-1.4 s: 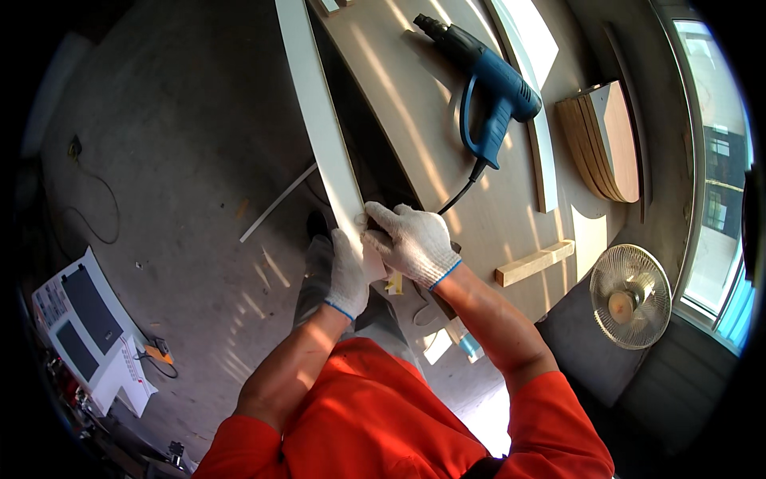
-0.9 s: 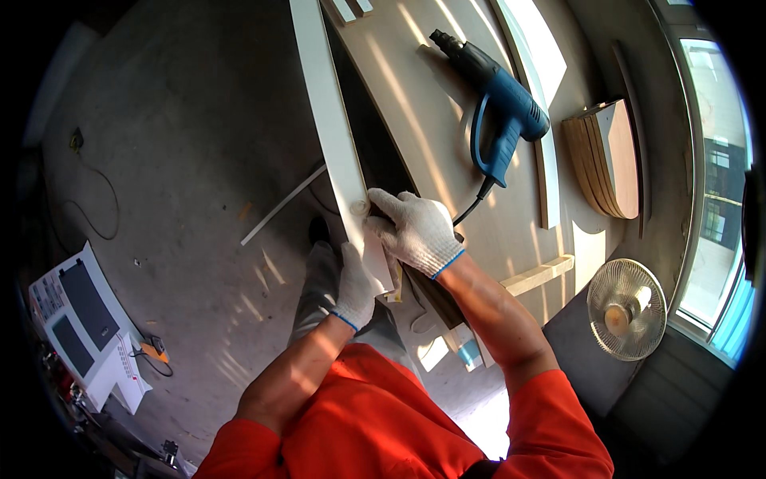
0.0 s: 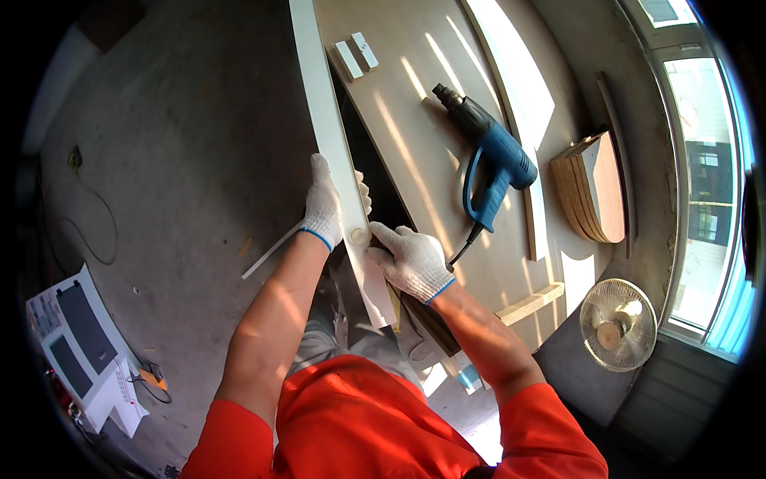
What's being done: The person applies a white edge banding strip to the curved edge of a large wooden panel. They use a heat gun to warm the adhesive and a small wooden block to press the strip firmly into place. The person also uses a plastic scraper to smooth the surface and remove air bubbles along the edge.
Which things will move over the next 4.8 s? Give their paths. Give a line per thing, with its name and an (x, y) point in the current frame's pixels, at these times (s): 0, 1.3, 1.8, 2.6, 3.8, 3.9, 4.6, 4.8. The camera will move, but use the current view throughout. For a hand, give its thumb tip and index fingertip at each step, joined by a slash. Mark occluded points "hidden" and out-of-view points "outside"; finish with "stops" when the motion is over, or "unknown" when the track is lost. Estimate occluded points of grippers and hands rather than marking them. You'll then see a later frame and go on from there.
white arched wooden panel: (316, 84) (316, 78) (314, 70) (310, 47) (309, 40) (308, 40) (308, 31) (302, 42)
blue heat gun: (496, 144) (496, 144) (496, 144) (496, 144) (493, 143) (493, 149) (489, 159) (512, 261)
flat scraper blade: (379, 244) (360, 159) (345, 99) (344, 79) (490, 169) (496, 189) (496, 196) hidden
left hand: (311, 152)/(356, 176) (313, 161)/(355, 170) (314, 163)/(357, 189) (309, 105)/(345, 127) (353, 130)/(348, 138) (352, 129)/(346, 138) (319, 99)/(320, 112) (320, 105)/(319, 118)
right hand: (374, 252)/(374, 230) (353, 167)/(353, 150) (338, 105)/(341, 98) (335, 84)/(344, 82) (473, 163)/(484, 174) (479, 183)/(490, 194) (484, 203)/(497, 209) (520, 310)/(529, 308)

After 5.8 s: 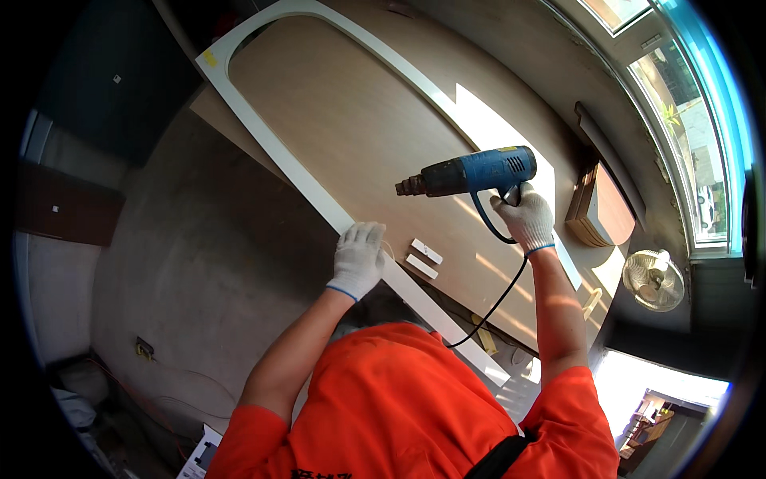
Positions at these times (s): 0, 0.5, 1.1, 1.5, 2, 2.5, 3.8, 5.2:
white arched wooden panel: (329, 210) (344, 225) (330, 214) (324, 224) (317, 211) (316, 210) (289, 193) (325, 221)
blue heat gun: (474, 172) (433, 174) (374, 110) (411, 181) (339, 103) (322, 91) (307, 77) (395, 170)
curled white edge banding trimming: (388, 249) (386, 261) (366, 262) stops
left hand: (378, 249)/(380, 230) (384, 282)/(391, 273) (349, 234)/(351, 237) (336, 237)/(341, 242) (331, 237)/(339, 245) (333, 242)/(333, 253) (313, 234)/(311, 228) (328, 236)/(328, 248)
right hand: (495, 201)/(514, 203) (469, 178)/(476, 177) (409, 117)/(421, 118) (451, 177)/(455, 170) (374, 108)/(385, 105) (357, 90)/(366, 86) (338, 81)/(344, 76) (434, 172)/(443, 172)

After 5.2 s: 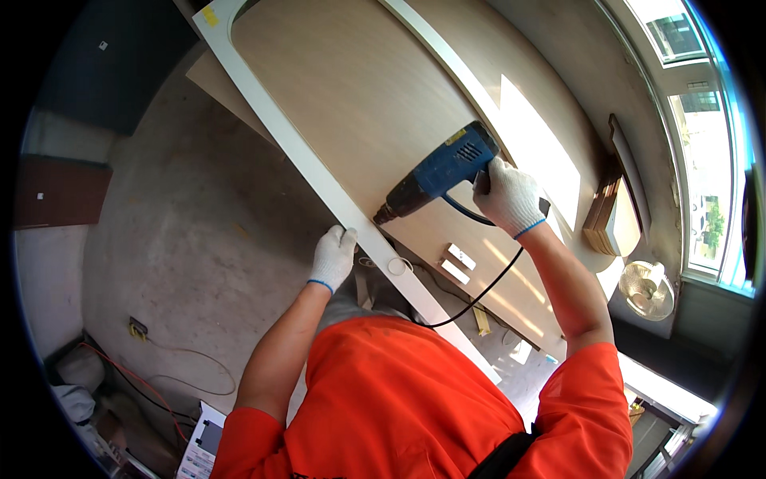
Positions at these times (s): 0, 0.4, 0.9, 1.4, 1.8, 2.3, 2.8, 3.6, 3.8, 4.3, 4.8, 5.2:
blue heat gun: (440, 170) (375, 84) (383, 96) (468, 205) (452, 185) (396, 108) (356, 64) (456, 186) (416, 130) (344, 41) (406, 119) (464, 202)
left hand: (352, 230)/(351, 242) (356, 231)/(352, 240) (356, 230)/(352, 241) (349, 226)/(346, 233) (334, 194)/(323, 196) (336, 191)/(329, 198) (338, 192)/(331, 199) (334, 192)/(326, 202) (336, 192)/(329, 200) (338, 195)/(331, 200) (335, 194)/(328, 201) (330, 193)/(324, 202)
right hand: (483, 178)/(492, 179) (418, 95)/(429, 92) (430, 102)/(438, 97) (512, 210)/(518, 206) (500, 194)/(507, 194) (440, 121)/(450, 118) (403, 76)/(412, 72) (500, 191)/(508, 181) (462, 138)/(473, 134) (387, 52)/(399, 47) (454, 130)/(462, 119) (505, 208)/(512, 203)

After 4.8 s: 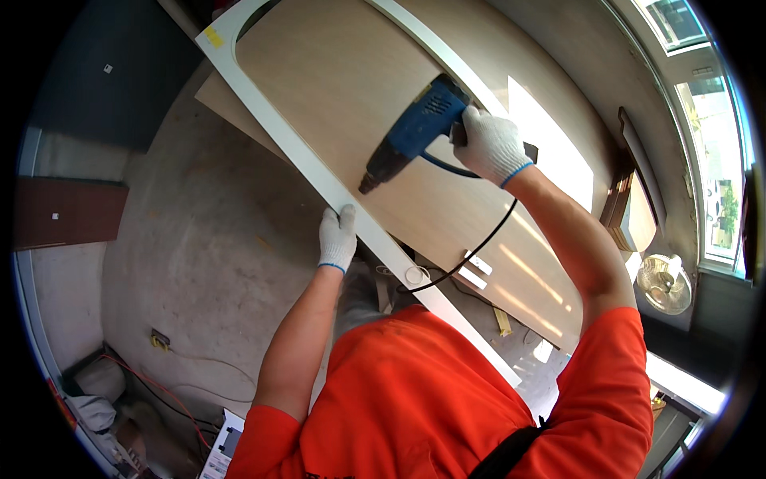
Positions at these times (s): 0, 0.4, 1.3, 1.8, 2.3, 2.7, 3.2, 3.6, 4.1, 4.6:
white arched wooden panel: (365, 225) (361, 225) (368, 225) (368, 223) (359, 227) (370, 234) (385, 249) (373, 231) (367, 229) (361, 220)
blue heat gun: (416, 129) (477, 209) (381, 94) (397, 102) (522, 218) stops
flat scraper blade: hidden hidden hidden hidden hidden (456, 268) (429, 272) (428, 270) (416, 257) (401, 236)
curled white edge banding trimming: (416, 275) (416, 275) (416, 275) (416, 275) (416, 275) (423, 281) (443, 315) (426, 284) stops
left hand: (351, 205)/(345, 212) (346, 204)/(341, 214) (354, 206)/(349, 209) (354, 205)/(348, 212) (340, 203)/(329, 202) (414, 279)/(412, 272) (420, 310)/(419, 307) (363, 217)/(367, 228) (366, 221)/(371, 232) (369, 221)/(377, 227)
right hand: (465, 137)/(473, 126) (519, 214)/(526, 208) (424, 102)/(436, 97) (436, 119)/(452, 113) (517, 249)/(525, 257) (458, 282)/(461, 259) (433, 282)/(430, 261) (432, 280)/(428, 258) (424, 267)/(419, 249) (408, 245)/(402, 228)

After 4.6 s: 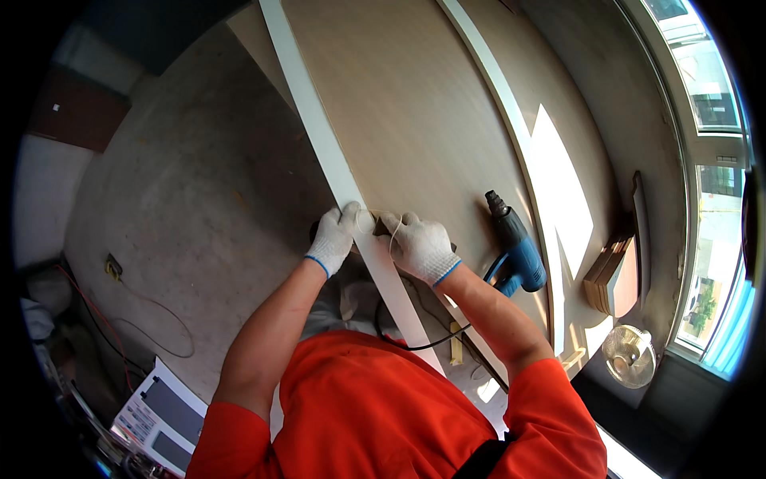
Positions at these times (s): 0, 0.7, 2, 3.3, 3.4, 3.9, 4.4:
flat scraper blade: (384, 226) (359, 172) (341, 134) (438, 196) (444, 184) (343, 170) (332, 118)
curled white edge banding trimming: (389, 230) (389, 230) (389, 230) (420, 294) (421, 293) (217, 168) (263, 66)
left hand: (354, 201)/(361, 211) (357, 208)/(364, 216) (310, 111)/(310, 130) (399, 259)/(408, 229) (411, 272)/(421, 239) (162, 193)/(179, 179) (259, 51)/(243, 41)
right hand: (389, 238)/(387, 218) (362, 179)/(364, 168) (342, 140)/(342, 124) (434, 218)/(417, 189) (431, 205)/(414, 175) (341, 189)/(341, 163) (329, 125)/(331, 106)

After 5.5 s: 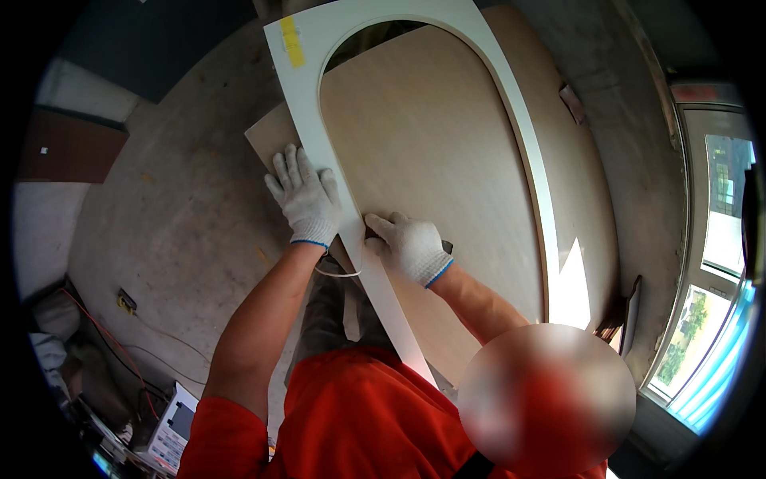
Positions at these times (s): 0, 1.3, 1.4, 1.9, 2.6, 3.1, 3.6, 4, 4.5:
white arched wooden panel: (389, 309) (377, 301) (372, 298) (361, 264) (350, 237) (348, 235) (343, 226) (343, 230) (336, 229)
blue heat gun: hidden (516, 350) (512, 350) (531, 364) (522, 198) (492, 201) (445, 158) (433, 125) (417, 119)
left hand: (325, 171)/(298, 149) (310, 150)/(286, 131) (308, 146)/(286, 128) (281, 104)/(260, 88) (287, 73)/(289, 74) (282, 81)/(283, 83) (277, 68)/(261, 58) (302, 43)/(290, 40) (292, 39)/(278, 51)
right hand: (373, 240)/(370, 217) (514, 376)/(512, 385) (510, 374)/(508, 383) (504, 399)/(503, 396) (489, 240)/(497, 240) (499, 229)/(514, 227) (440, 175)/(460, 190) (432, 139)/(447, 163) (424, 140)/(439, 156)

